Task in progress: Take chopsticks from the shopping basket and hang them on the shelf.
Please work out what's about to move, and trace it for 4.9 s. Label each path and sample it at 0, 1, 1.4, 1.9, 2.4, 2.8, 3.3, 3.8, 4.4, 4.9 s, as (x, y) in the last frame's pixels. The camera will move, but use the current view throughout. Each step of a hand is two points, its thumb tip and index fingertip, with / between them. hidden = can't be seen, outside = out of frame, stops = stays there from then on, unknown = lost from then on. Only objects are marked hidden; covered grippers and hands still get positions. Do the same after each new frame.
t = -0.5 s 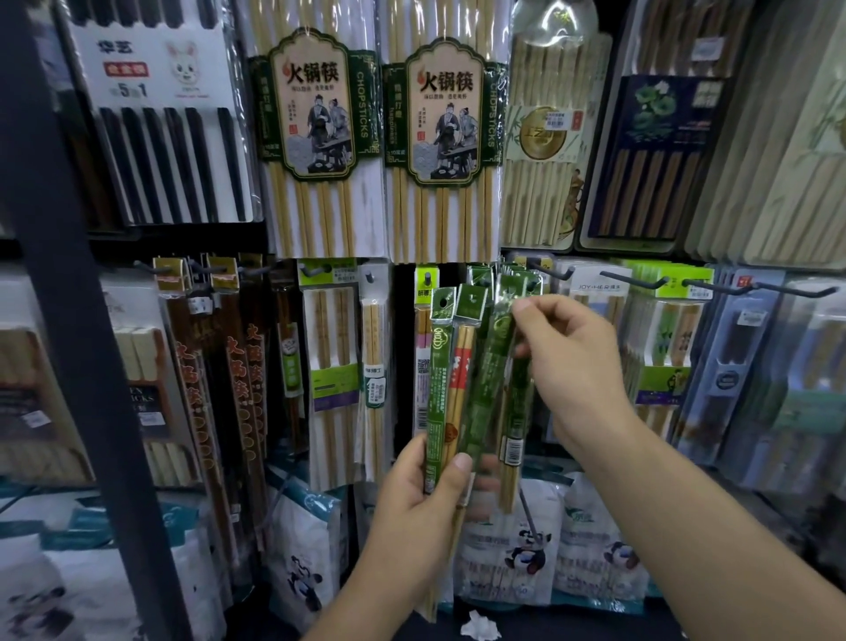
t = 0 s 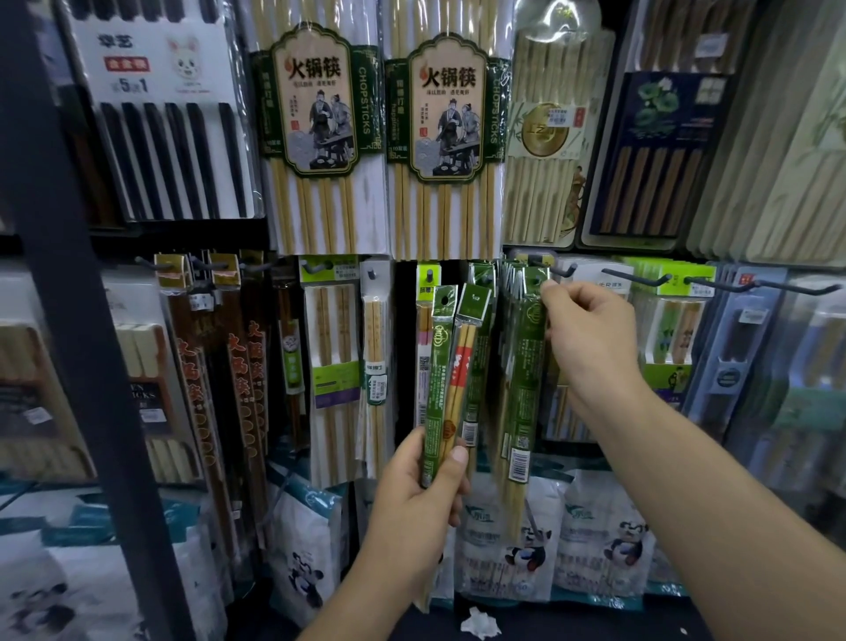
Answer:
green chopstick pack: (524, 397) (516, 408) (516, 408) (516, 408) (516, 408) (516, 408) (516, 408) (540, 377) (537, 394) (537, 376)
green chopstick pack: (434, 426) (439, 427) (407, 424) (416, 422) (467, 396) (473, 402) (470, 393) (475, 393) (475, 393) (479, 384)
left hand: (461, 447)/(472, 450) (462, 440)/(477, 450) (424, 426)/(434, 410) (440, 426)/(452, 428) (467, 402)/(490, 392) (472, 412)/(474, 396) (472, 420)/(463, 389) (532, 377)/(500, 359) (537, 411)/(533, 406) (483, 349)/(462, 330)
right hand: (550, 282)/(548, 315) (491, 300)/(478, 323) (500, 284)/(491, 326) (498, 287)/(491, 338) (498, 290)/(491, 326) (497, 294)/(496, 341) (495, 327)/(499, 349) (548, 353)/(532, 339) (547, 372)/(529, 362) (505, 377)/(493, 345)

